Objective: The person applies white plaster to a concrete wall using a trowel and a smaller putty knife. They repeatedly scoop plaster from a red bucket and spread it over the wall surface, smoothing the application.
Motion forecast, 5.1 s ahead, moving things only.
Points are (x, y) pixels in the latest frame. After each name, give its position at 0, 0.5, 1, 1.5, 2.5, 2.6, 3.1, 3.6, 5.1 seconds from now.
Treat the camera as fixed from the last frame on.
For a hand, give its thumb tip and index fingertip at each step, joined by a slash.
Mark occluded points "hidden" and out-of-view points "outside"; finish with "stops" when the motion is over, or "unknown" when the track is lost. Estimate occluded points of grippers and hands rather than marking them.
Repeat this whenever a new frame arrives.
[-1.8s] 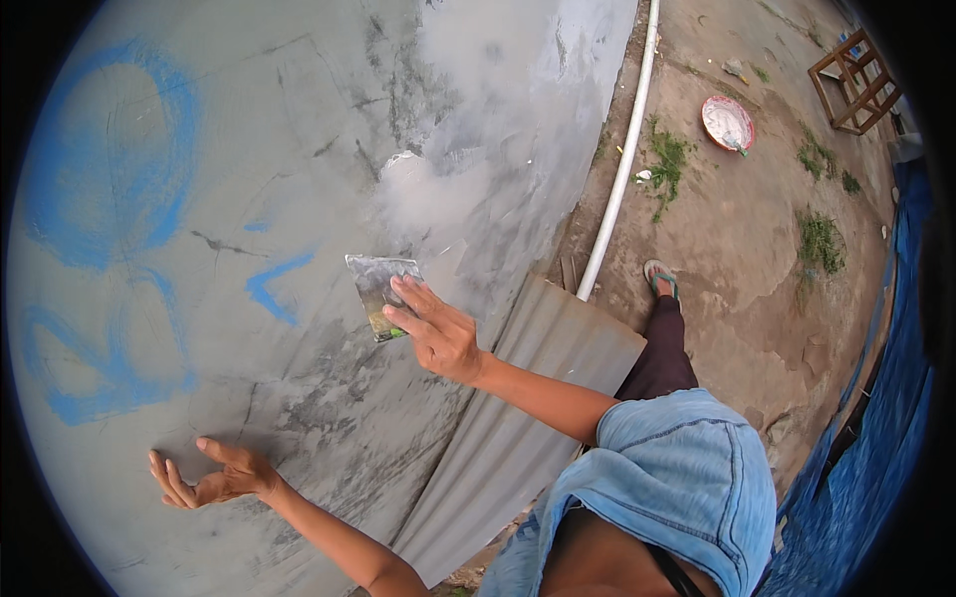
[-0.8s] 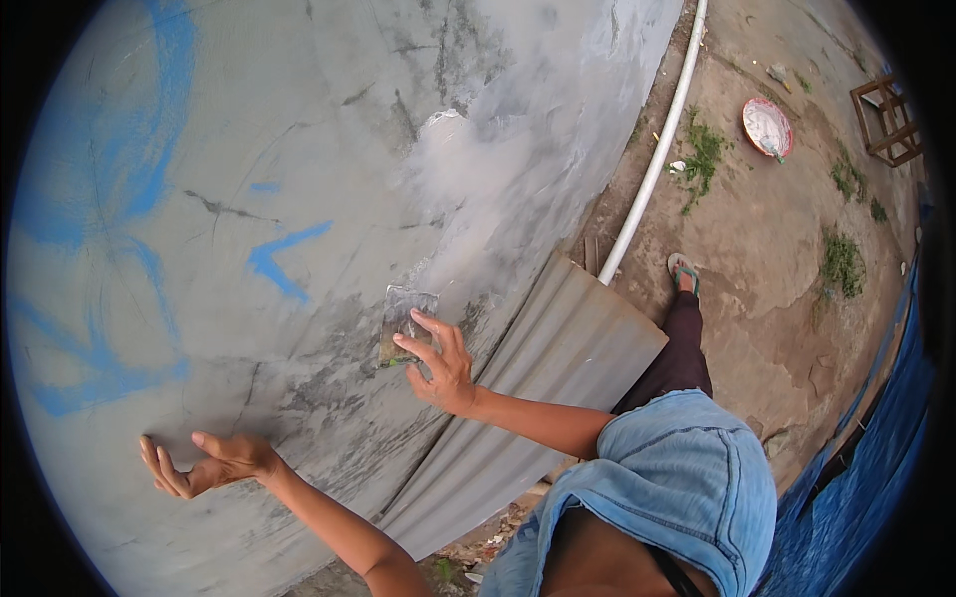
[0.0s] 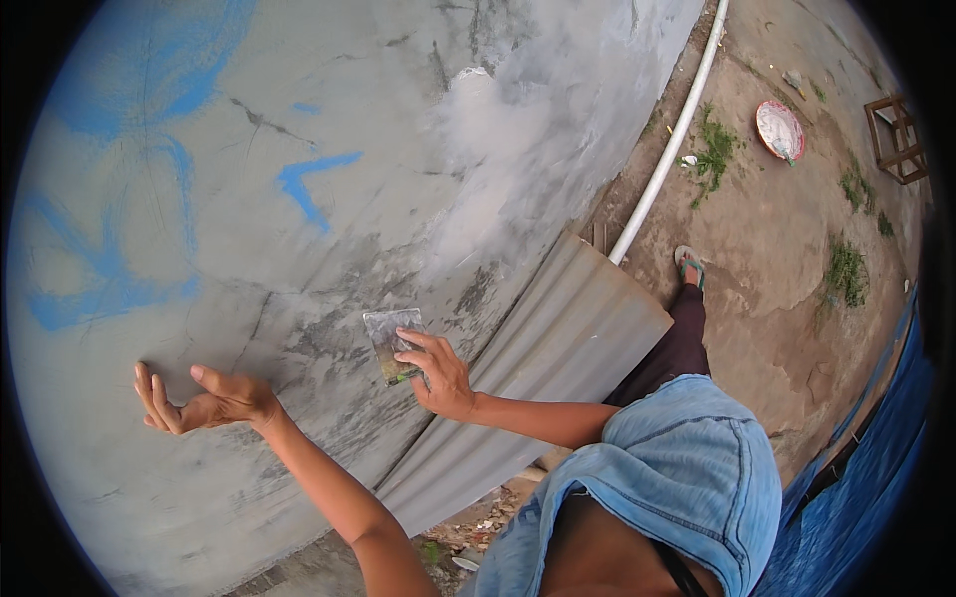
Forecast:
wide rectangular metal trowel: (394, 343) (564, 133) outside outside outside outside outside outside outside
left hand: (188, 363)/(160, 378) (200, 359)/(169, 365) (211, 349)/(181, 360) (206, 349)/(177, 363) stops
right hand: (421, 366)/(406, 348) (566, 174)/(567, 142) outside outside outside outside outside outside outside

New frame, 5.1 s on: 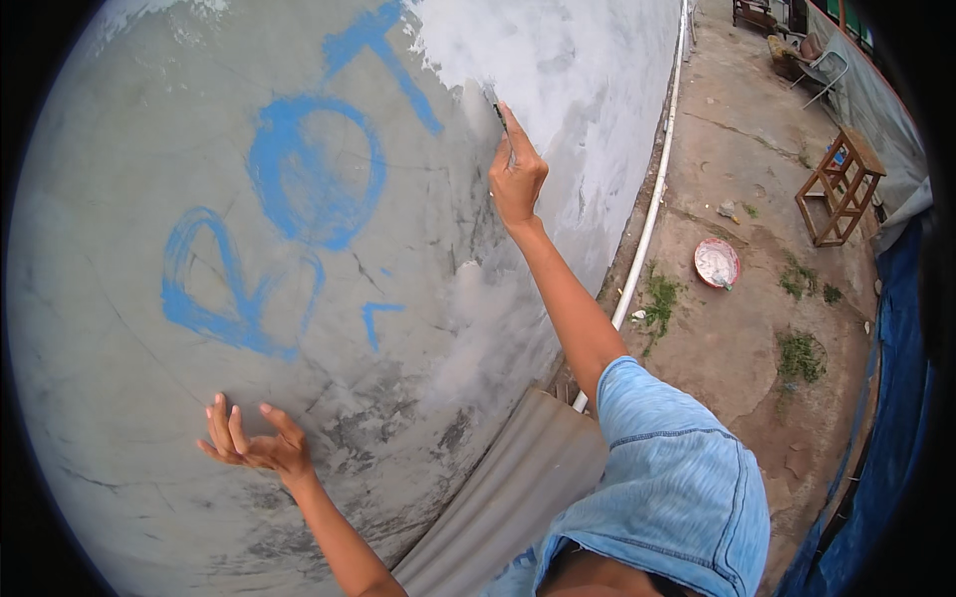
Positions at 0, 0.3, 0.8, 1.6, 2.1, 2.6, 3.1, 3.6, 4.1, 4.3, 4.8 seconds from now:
wide rectangular metal trowel: (497, 113) (459, 144) (410, 258) (661, 356) (715, 305) (673, 316) (680, 356) (675, 361) (688, 361) (686, 355) (676, 297)
left hand: (256, 405)/(235, 405) (255, 407)/(233, 407) (257, 405)/(235, 400) (650, 441)/(648, 448) (727, 325)/(714, 338) (676, 313)/(674, 323) (682, 356)/(678, 360) (678, 361)/(673, 367) (689, 359)/(679, 365) (686, 354)/(677, 358) (672, 294)/(663, 296)
right hand: (499, 149)/(494, 112) (482, 177)/(471, 138) (427, 290)/(404, 268) (673, 357)/(674, 358) (724, 305)/(719, 315) (718, 299)/(726, 295) (725, 285)/(728, 287) (727, 281)/(729, 280) (721, 279)/(722, 279) (718, 280)/(716, 282) (726, 278)/(724, 278)

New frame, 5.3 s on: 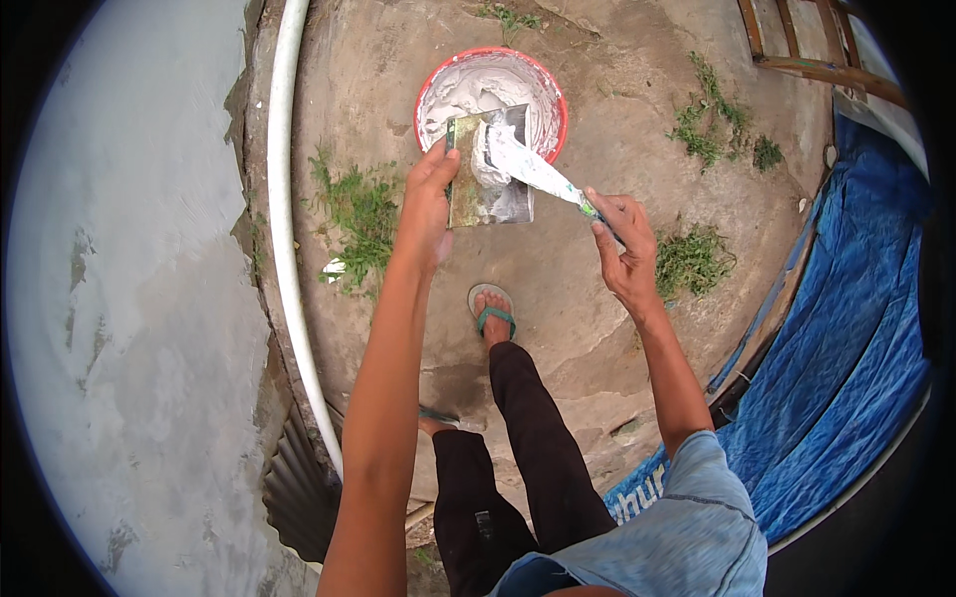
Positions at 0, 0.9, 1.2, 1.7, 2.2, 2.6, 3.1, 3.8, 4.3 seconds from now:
wide rectangular metal trowel: (490, 167) (403, 184) (370, 295) (312, 546) outside hidden hidden hidden hidden
narrow putty knife with green handle: (550, 182) (536, 167) (526, 175) stops
left hand: (455, 149)/(464, 130) (354, 191)/(356, 160) (345, 336)/(337, 298) (336, 568)/(315, 535) outside unknown
right hand: (592, 224)/(586, 191) (566, 204)/(563, 194) (527, 220)/(545, 193) (366, 575)/(340, 548) outside unknown

